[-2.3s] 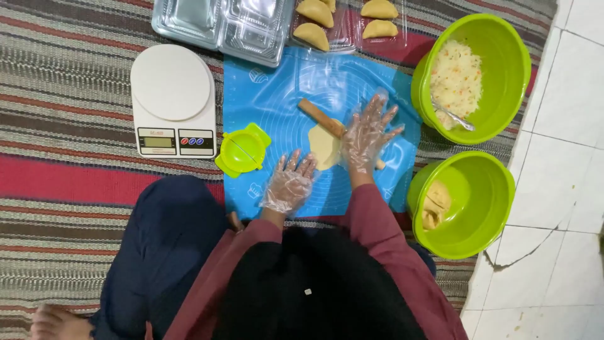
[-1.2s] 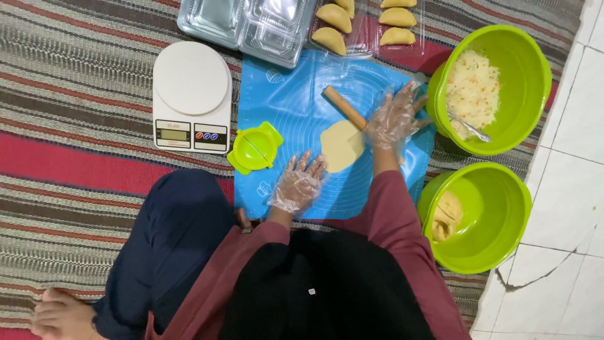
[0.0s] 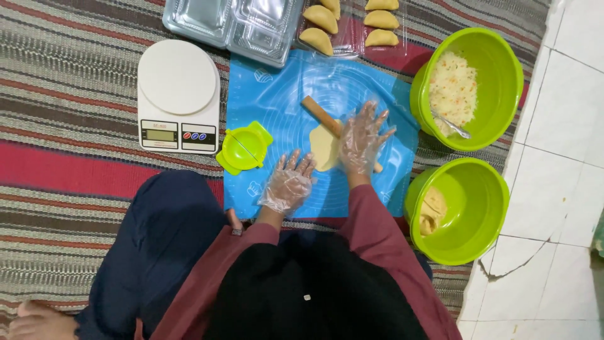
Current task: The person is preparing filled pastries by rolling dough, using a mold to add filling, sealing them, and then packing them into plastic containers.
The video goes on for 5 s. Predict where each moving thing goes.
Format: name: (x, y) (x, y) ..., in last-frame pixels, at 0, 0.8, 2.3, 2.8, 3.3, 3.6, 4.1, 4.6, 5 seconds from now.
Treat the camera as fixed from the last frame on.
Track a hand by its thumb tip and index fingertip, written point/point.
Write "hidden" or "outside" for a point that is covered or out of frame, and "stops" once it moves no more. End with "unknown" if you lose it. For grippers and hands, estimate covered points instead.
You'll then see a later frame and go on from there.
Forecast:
wooden rolling pin: (341, 133) (352, 125) (318, 160) (324, 149) (332, 139) (335, 134) (344, 120) (334, 136) (323, 153)
left hand: (314, 181)/(314, 161) (313, 178)/(313, 160) (312, 174)/(310, 149) (311, 170)/(314, 149) (293, 175)/(314, 152) (291, 172)/(315, 151) (309, 170)/(314, 149) (313, 168)/(313, 144) (311, 168)/(312, 143)
right hand: (349, 119)/(366, 101) (371, 115)/(383, 95) (335, 159)/(350, 142) (345, 137)/(360, 121) (364, 120)/(382, 102) (348, 114)/(364, 95) (351, 92)/(369, 70) (323, 126)/(338, 105) (307, 164)/(312, 142)

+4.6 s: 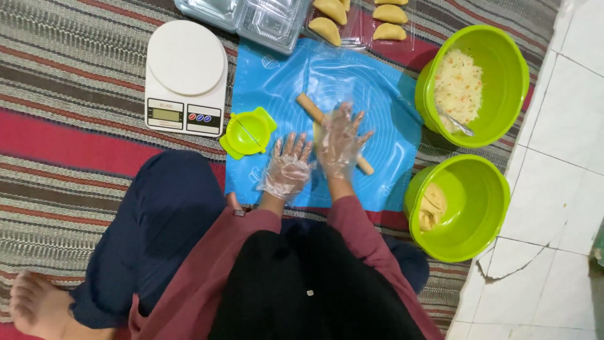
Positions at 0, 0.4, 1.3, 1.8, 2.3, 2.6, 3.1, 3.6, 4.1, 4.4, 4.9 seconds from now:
wooden rolling pin: (335, 134) (323, 151) (335, 128) (341, 121) (342, 120) (344, 113) (348, 110) (368, 129) (373, 142) stops
flat dough sheet: (319, 135) (319, 135) (319, 135) (319, 135) (319, 135) (319, 135) (319, 135) (319, 135) (339, 146) (331, 150) (323, 149)
left hand: (313, 166)/(314, 141) (312, 165)/(314, 140) (309, 167)/(312, 145) (311, 168)/(313, 147) (309, 166)/(309, 147) (308, 165)/(309, 145) (309, 163)/(305, 142) (293, 155)/(298, 138) (347, 122)/(342, 121) (343, 122)/(337, 126) (346, 118)/(336, 120)
right hand: (324, 124)/(340, 104) (308, 161)/(313, 139) (348, 120)/(361, 100) (365, 107)/(379, 88) (361, 117)/(372, 98) (363, 110)/(375, 92) (358, 125)/(381, 122) (371, 156)/(375, 154) (375, 151)/(380, 148) stops

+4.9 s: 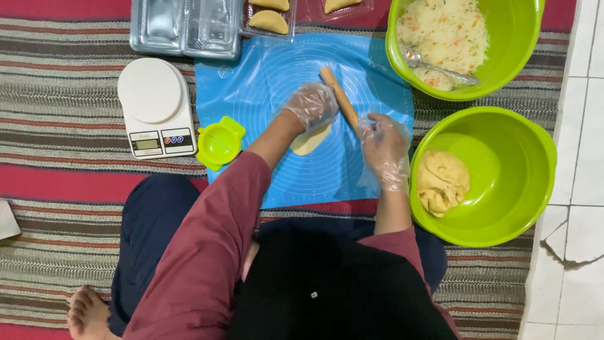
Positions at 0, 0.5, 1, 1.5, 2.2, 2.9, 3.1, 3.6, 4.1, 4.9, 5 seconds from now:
flat dough sheet: (311, 136) (307, 138) (310, 140) (312, 141) (309, 137) (292, 147) (270, 144) (219, 137) (229, 143) (283, 172) (286, 175)
green plastic pastry mold: (220, 144) (220, 144) (220, 144) (220, 144) (220, 144) (220, 144) (221, 148) (223, 159) (273, 150) (267, 170) (267, 170)
left hand: (335, 97)/(327, 103) (331, 105)/(324, 114) (327, 112)/(317, 118) (324, 121)/(312, 121) (311, 119)/(308, 120) (280, 136)/(277, 143) (249, 143)/(252, 142) (197, 126)/(204, 119) (228, 144)/(231, 150) (273, 166)/(276, 166) (268, 163)/(277, 166)
right hand: (366, 127)/(369, 120) (364, 127)/(367, 117) (327, 138)/(327, 135) (318, 140)/(329, 126) (310, 137)/(309, 135) (311, 140)/(312, 139) (286, 135)/(284, 128) (245, 116)/(251, 114) (284, 144)/(296, 118) (307, 168)/(299, 160) (299, 172)/(304, 163)

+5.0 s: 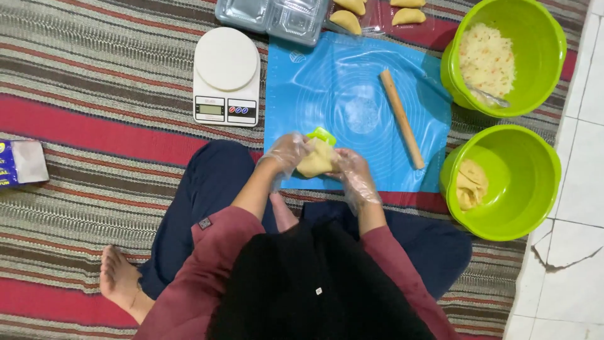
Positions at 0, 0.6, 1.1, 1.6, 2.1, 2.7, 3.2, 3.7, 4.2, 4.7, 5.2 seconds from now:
left hand: (308, 143)/(314, 148) (310, 140)/(310, 139) (312, 141)/(307, 139) (358, 182)/(350, 188) (361, 206)/(350, 209) (309, 145)/(301, 140) (306, 140)/(300, 143) (300, 141)/(296, 145) (308, 141)/(294, 144) (288, 154)/(287, 148) (312, 154)/(301, 142)
right hand: (331, 156)/(332, 150) (336, 151)/(337, 154) (339, 150)/(342, 153) (366, 137)/(388, 131) (372, 138)/(362, 143) (333, 154)/(335, 149) (332, 155)/(339, 147) (334, 156)/(339, 149) (333, 158)/(340, 151) (337, 158)/(345, 150) (331, 156)/(337, 150)

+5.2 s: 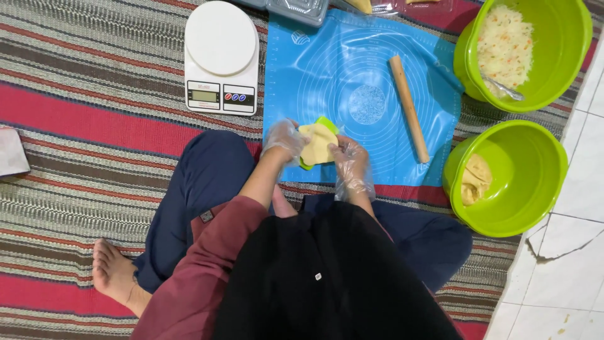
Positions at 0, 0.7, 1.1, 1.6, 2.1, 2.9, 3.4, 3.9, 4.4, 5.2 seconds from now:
flat dough sheet: (316, 144) (358, 164) (349, 180) (352, 183) (351, 187) (349, 196) (355, 177) (339, 192) (340, 176) (343, 163)
green plastic pastry mold: (316, 143) (359, 202) (345, 218) (341, 215) (338, 216) (335, 221) (347, 203) (321, 231) (327, 203) (328, 182)
left hand: (309, 141)/(296, 128) (333, 165)/(342, 131) (340, 196)/(347, 144) (338, 193)/(352, 150) (335, 194)/(354, 148) (332, 198)/(360, 159) (318, 174)/(348, 146) (346, 190)/(351, 175) (340, 163)/(338, 154) (346, 146)/(326, 134)
right hand: (330, 146)/(336, 138) (389, 167)/(394, 156) (379, 185)/(384, 182) (388, 181)/(390, 180) (394, 179)/(394, 172) (364, 168)/(378, 157) (376, 188)/(385, 168) (364, 183)/(371, 179) (387, 177)/(385, 177) (360, 181)/(362, 176)

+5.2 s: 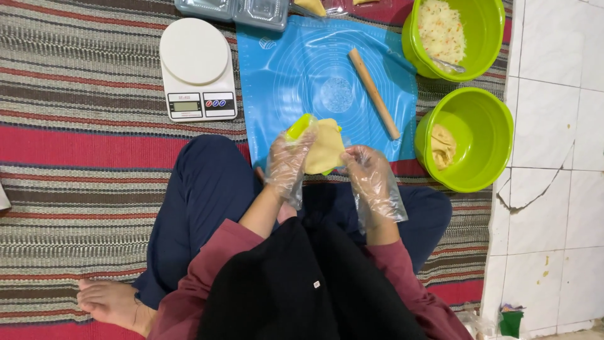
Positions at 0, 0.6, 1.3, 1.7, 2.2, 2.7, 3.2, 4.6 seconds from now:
green plastic pastry mold: (314, 145) (316, 150) (319, 150) (320, 151) (320, 154) (321, 156) (312, 143) (321, 153)
left hand: (322, 128)/(302, 126) (308, 131)/(291, 127) (316, 135)/(305, 131) (309, 132)/(302, 129) (310, 132)/(305, 129) (315, 131)/(312, 125) (297, 125)/(296, 118) (316, 148)/(311, 136)
right hand: (340, 156)/(341, 153) (348, 151)/(353, 150) (342, 146)/(345, 141) (348, 143)/(348, 144) (352, 146)/(336, 147) (352, 146)/(344, 141) (347, 145)/(337, 138) (345, 143)/(345, 145)

